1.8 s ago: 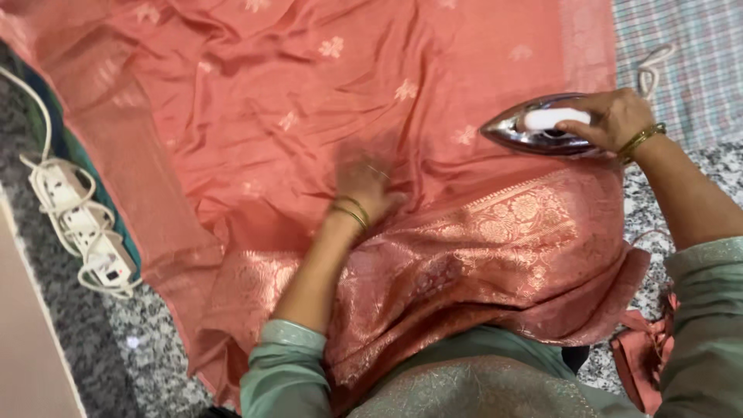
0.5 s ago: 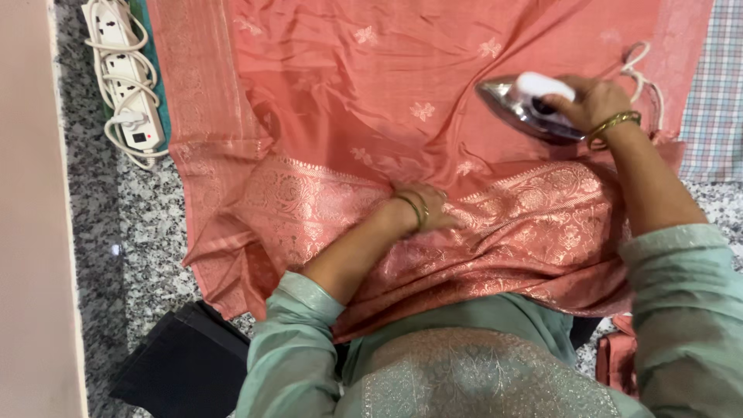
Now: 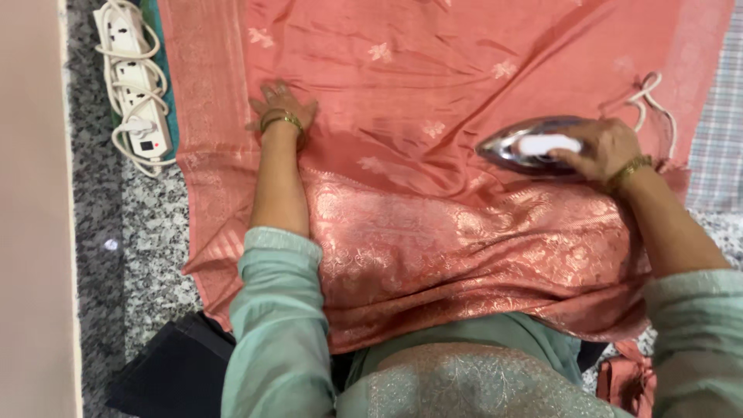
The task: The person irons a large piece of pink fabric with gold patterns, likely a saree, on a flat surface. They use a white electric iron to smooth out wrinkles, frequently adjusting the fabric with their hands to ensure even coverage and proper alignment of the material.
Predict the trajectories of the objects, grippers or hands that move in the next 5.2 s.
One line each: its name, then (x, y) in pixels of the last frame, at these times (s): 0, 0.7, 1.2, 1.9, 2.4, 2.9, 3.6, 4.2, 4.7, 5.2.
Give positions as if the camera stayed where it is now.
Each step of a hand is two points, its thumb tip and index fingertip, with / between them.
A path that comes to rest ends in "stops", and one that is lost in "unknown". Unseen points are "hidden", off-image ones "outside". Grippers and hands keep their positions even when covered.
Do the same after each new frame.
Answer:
white electric iron with chrome base: (543, 146) (535, 143) (479, 110) (399, 132) (359, 120) (304, 89) (421, 52) (488, 65) (571, 28) (618, 49)
pink saree with gold patterns: (412, 157) (413, 148) (414, 145) (407, 132) (394, 128) (394, 127) (417, 131) (398, 124) (409, 97) (409, 97)
left hand: (316, 102)/(288, 82) (247, 62)/(243, 67) (237, 39)/(234, 45) (228, 27)/(225, 33) (226, 27)/(223, 31) (223, 35)/(220, 33) (351, 73)/(349, 70) (440, 199)/(430, 186) (432, 135)/(423, 129) (431, 135)/(420, 124)
right hand: (551, 154)/(557, 137) (544, 152)/(548, 133) (490, 117)/(503, 95) (402, 142)/(409, 119) (364, 126)/(368, 98) (310, 89)/(303, 57) (437, 55)/(422, 16) (511, 63)/(497, 35) (595, 26)/outside (639, 50)/(652, 12)

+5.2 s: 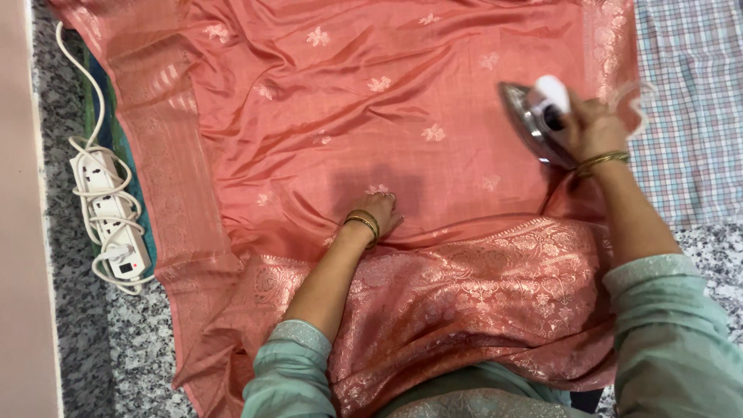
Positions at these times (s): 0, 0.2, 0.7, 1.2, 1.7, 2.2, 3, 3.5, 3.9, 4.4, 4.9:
white electric iron with chrome base: (548, 118) (602, 102) (441, 142) (386, 124) (349, 74) (330, 157) (303, 157) (303, 196) (370, 222) (444, 121) (495, 69)
left hand: (402, 216)/(390, 207) (403, 221)/(393, 206) (403, 228)/(397, 208) (400, 230)/(392, 207) (400, 231)/(395, 217) (390, 250)/(394, 233) (405, 247)/(398, 233) (419, 255)/(417, 241) (395, 186)/(399, 183) (377, 169)/(360, 143) (381, 171)/(351, 143)
right hand: (565, 117)/(565, 87) (619, 97)/(634, 66) (455, 140)/(438, 119) (396, 119)/(380, 102) (353, 60)/(346, 35) (339, 157)/(322, 142) (313, 147)/(296, 133) (314, 197)/(300, 177) (369, 219)/(360, 202) (453, 116)/(453, 93) (505, 56)/(515, 29)

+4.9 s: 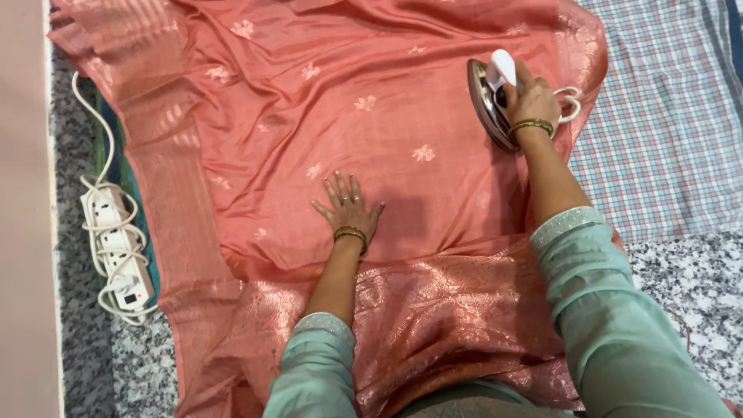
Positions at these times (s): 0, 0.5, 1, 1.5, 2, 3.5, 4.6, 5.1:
white electric iron with chrome base: (497, 99) (583, 128) (675, 164) (660, 203) stops
pink saree with gold patterns: (366, 197) (366, 197) (366, 197) (397, 225) (391, 257) (380, 277) (360, 192) (368, 217)
left hand: (382, 204)/(351, 175) (380, 204)/(348, 175) (327, 233)/(303, 198) (258, 249)/(243, 258) (199, 300)/(202, 297) (395, 282)/(385, 240) (419, 301)/(414, 268) (425, 273)/(419, 242)
right hand: (507, 86)/(517, 60) (594, 120)/(614, 96) (622, 175)/(655, 152) (596, 205)/(599, 207) (674, 275)/(669, 253) (491, 283)/(483, 241) (516, 70)/(530, 69) unknown

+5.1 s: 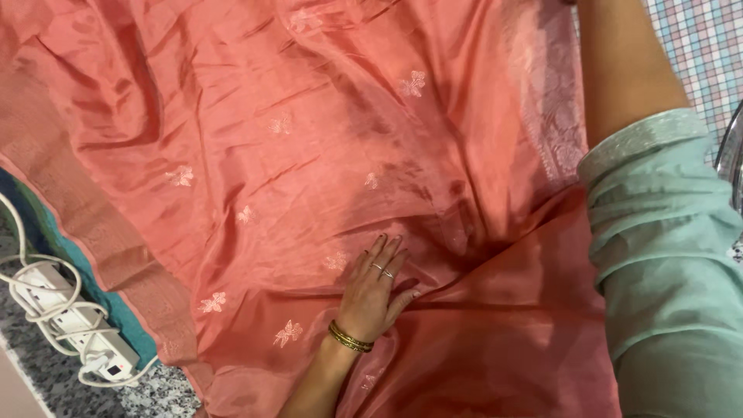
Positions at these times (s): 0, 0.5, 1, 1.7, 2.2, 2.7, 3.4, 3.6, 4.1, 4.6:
white electric iron with chrome base: (735, 163) (735, 163) (735, 163) (735, 163) (735, 163) outside (397, 268) (350, 301) (398, 28) (363, 154)
pink saree with gold patterns: (337, 209) (343, 207) (344, 211) (346, 213) (346, 214) (347, 246) stops
left hand: (419, 289)/(404, 249) (412, 297)/(401, 254) (406, 300)/(397, 258) (402, 304)/(399, 264) (410, 311)/(399, 278) (415, 314)/(401, 278) (405, 333)/(388, 293) (400, 338)/(380, 301) (391, 320)/(389, 301) (370, 281)/(359, 253)

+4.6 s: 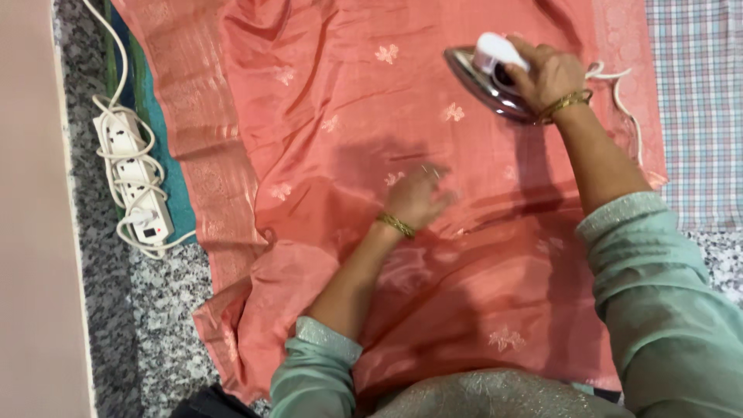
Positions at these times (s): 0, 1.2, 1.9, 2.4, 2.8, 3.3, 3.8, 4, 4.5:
white electric iron with chrome base: (497, 77) (406, 160) (415, 21) outside (422, 74) (392, 161) (369, 156) (367, 153) (366, 145)
pink saree with gold patterns: (418, 197) (418, 197) (418, 197) (418, 197) (418, 197) (418, 197) (406, 153) (405, 151) (388, 163)
left hand: (453, 197)/(446, 176) (246, 123)/(244, 108) (267, 117)/(265, 102) (271, 116)/(271, 104) (264, 107)/(267, 94) (237, 94)/(237, 81) (168, 126)/(140, 132) (165, 123)/(138, 133) (36, 143)/(40, 156)
right hand: (507, 67)/(510, 35) (424, 157)/(418, 128) outside outside (435, 68)/(433, 34) (417, 158)/(406, 132) (405, 156)/(390, 131) (402, 154)/(388, 129) (400, 145)/(388, 121)

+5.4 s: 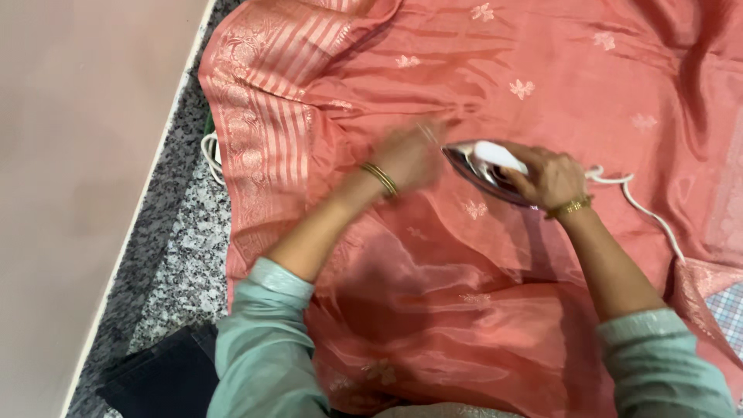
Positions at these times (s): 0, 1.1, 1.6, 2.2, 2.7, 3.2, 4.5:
white electric iron with chrome base: (496, 170) (470, 219) (491, 88) (526, 2) (567, 18) (609, 40) (546, 171)
left hand: (427, 171)/(418, 163) (425, 92)/(426, 79) (480, 141)/(466, 115) (488, 179)/(471, 160) (485, 177)/(470, 159) (481, 183)/(471, 160) (472, 234)/(452, 222)
right hand: (506, 171)/(506, 145) (488, 233)/(471, 206) (516, 88)/(504, 60) outside/(558, 0) (598, 1)/outside (641, 30)/(649, 16) (565, 169)/(566, 143)

